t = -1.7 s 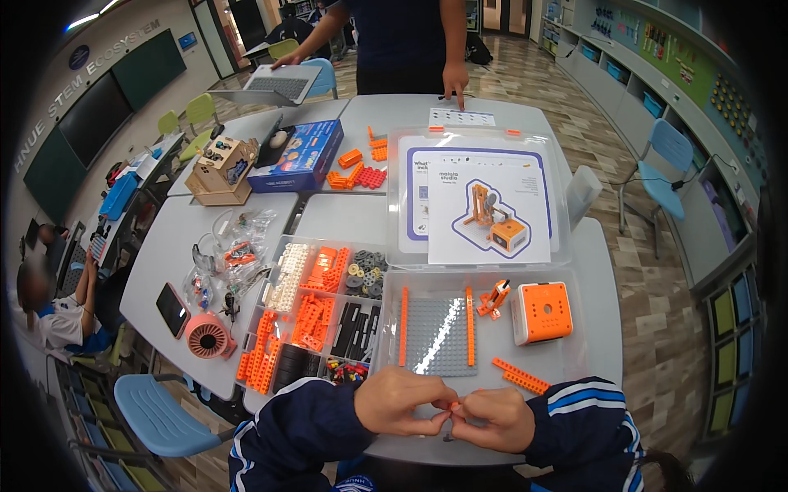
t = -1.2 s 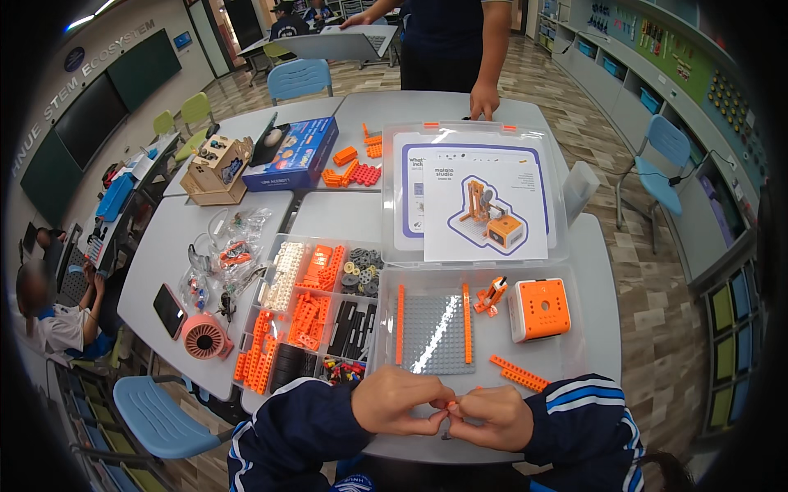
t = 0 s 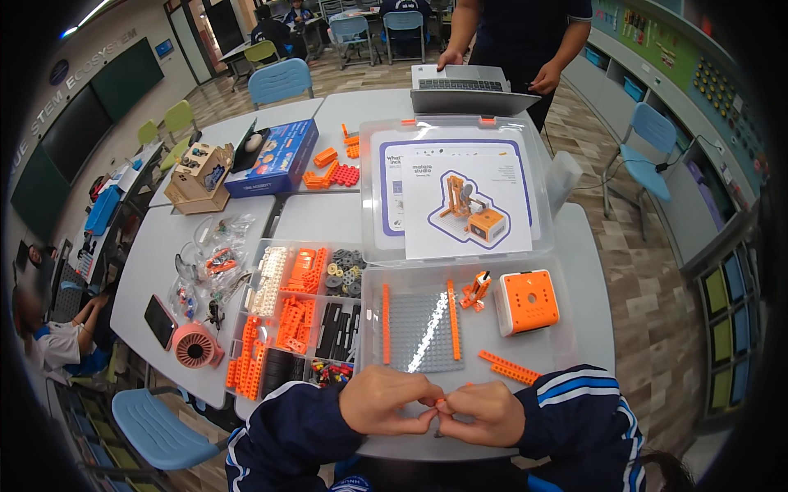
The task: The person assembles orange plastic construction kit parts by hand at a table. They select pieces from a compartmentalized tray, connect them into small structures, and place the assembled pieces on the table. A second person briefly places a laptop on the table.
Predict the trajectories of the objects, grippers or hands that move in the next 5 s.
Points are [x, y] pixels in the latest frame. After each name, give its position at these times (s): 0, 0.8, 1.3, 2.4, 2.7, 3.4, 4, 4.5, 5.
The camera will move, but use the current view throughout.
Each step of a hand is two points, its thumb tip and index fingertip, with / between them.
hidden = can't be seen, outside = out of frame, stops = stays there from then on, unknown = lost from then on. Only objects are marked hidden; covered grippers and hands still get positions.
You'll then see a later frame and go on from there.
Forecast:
small orange brick assembly: [440, 403] [439, 401] [436, 401] [439, 401] [440, 399] [442, 400] [457, 403] stops
right hand: [441, 419]/[450, 413] [439, 417]/[445, 411] [438, 417]/[441, 409] [438, 416]/[445, 408] [440, 415]/[448, 408] [441, 419]/[450, 409] [447, 413]/[450, 404] stops

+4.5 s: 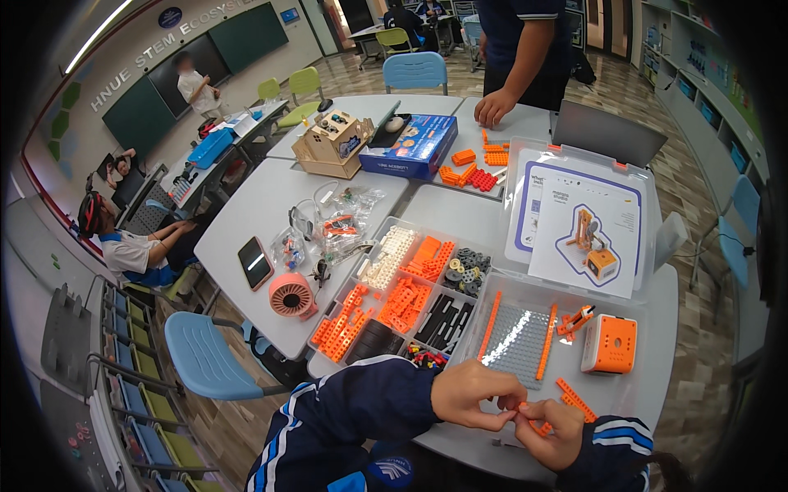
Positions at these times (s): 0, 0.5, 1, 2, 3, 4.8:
left hand: [508, 416]/[519, 401] [506, 416]/[518, 402] [505, 419]/[518, 404] [504, 420]/[511, 408] [505, 419]/[511, 411] [513, 417]/[536, 388]
right hand: [516, 420]/[525, 412] [514, 422]/[521, 414] [514, 425]/[521, 420] [513, 425]/[520, 417] [513, 429]/[518, 420] [526, 415]/[540, 396]

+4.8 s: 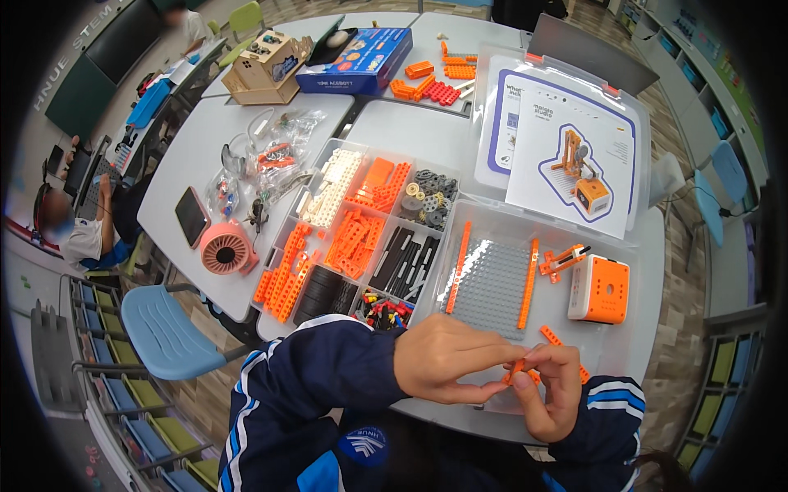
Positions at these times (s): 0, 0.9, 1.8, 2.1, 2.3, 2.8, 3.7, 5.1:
small orange brick assembly: [522, 368] [515, 370] [517, 373] [520, 377] [518, 378] [516, 372] [503, 377] [503, 368]
left hand: [499, 382]/[525, 350] [493, 384]/[518, 351] [500, 384]/[525, 348] [492, 383]/[518, 350] [490, 383]/[515, 351] [495, 387]/[519, 350] [488, 391]/[514, 361] [488, 390]/[516, 354]
right hand: [513, 377]/[528, 356] [508, 382]/[525, 358] [507, 380]/[513, 360] [500, 378]/[498, 359] [497, 378]/[493, 361] [504, 380]/[511, 357] [501, 389]/[501, 400] [498, 381]/[498, 391]

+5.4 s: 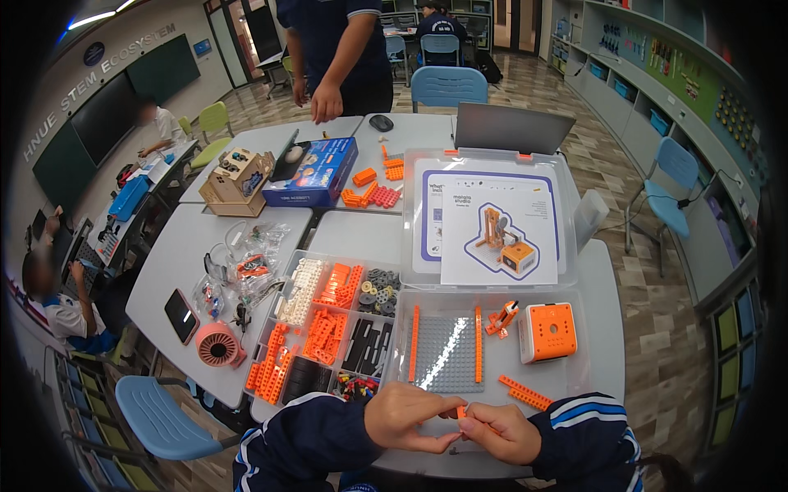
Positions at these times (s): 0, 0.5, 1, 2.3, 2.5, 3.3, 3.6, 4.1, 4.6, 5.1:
small orange brick assembly: [462, 413] [462, 414] [462, 414] [461, 414] [461, 415] [462, 413] [463, 412] [430, 315] [387, 159] [370, 164]
left hand: [454, 435]/[465, 400] [454, 435]/[465, 401] [452, 436]/[467, 401] [451, 436]/[464, 404] [454, 436]/[464, 404] [452, 433]/[464, 403] [453, 431]/[464, 400] [416, 321]/[420, 291] [374, 147]/[388, 165] [359, 151]/[372, 169]
right hand: [461, 425]/[464, 435] [459, 427]/[459, 435] [460, 428]/[458, 436] [462, 424]/[463, 438] [460, 428]/[458, 436] [460, 423]/[465, 438] [463, 421]/[463, 434] [463, 419]/[456, 421] stops

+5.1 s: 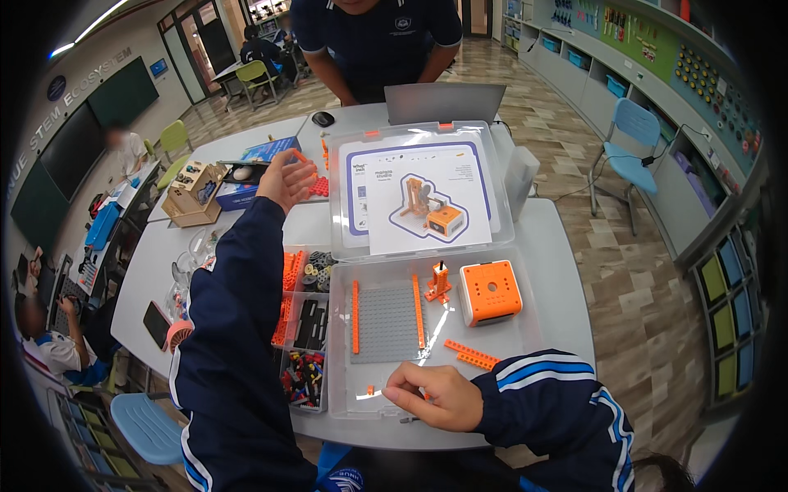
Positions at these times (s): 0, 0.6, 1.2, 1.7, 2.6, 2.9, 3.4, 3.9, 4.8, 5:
small orange brick assembly: [299, 156] [294, 154] [292, 155] [306, 124] hidden hidden hidden hidden hidden hidden
left hand: [290, 147]/[307, 161] [282, 144]/[299, 157] [287, 146]/[299, 161] [294, 187]/[298, 192] [269, 315]/[274, 304] [268, 316]/[267, 307] [266, 313]/[261, 305] [277, 318]/[270, 303] [276, 310]/[282, 304] [274, 309]/[283, 301]
right hand: [390, 393]/[393, 390] [388, 398]/[391, 396] [389, 401]/[391, 397] [392, 406]/[395, 402] [401, 414]/[403, 407] [400, 417]/[401, 410] [398, 419]/[399, 413] stops

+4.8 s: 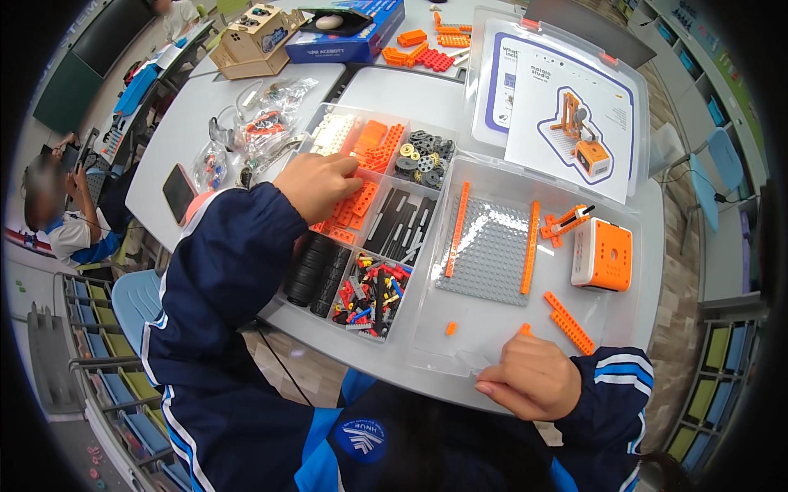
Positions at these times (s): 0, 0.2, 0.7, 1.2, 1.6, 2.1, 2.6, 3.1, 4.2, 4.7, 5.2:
short orange studded plate: hidden hidden [353, 182] [442, 283] [516, 371] [510, 374] [506, 374] [505, 375] [489, 374] [505, 366] [498, 354]
left hand: [341, 193]/[352, 186] [340, 191]/[354, 183] [343, 185]/[353, 182] [501, 376]/[523, 354] [348, 244]/[379, 204] [315, 219]/[346, 204] [342, 198]/[350, 176] [320, 225]/[348, 222] [328, 266]/[360, 247] [493, 388]/[522, 355] [491, 381]/[513, 341]
right hand: [481, 385]/[486, 379] [481, 385]/[486, 379] [482, 384]/[486, 378] [501, 374]/[510, 351] [505, 378]/[507, 359] [501, 384]/[502, 362] [503, 381]/[503, 365] [499, 386]/[497, 365] [491, 383]/[484, 363] [506, 381]/[500, 365] [505, 364]/[496, 361]

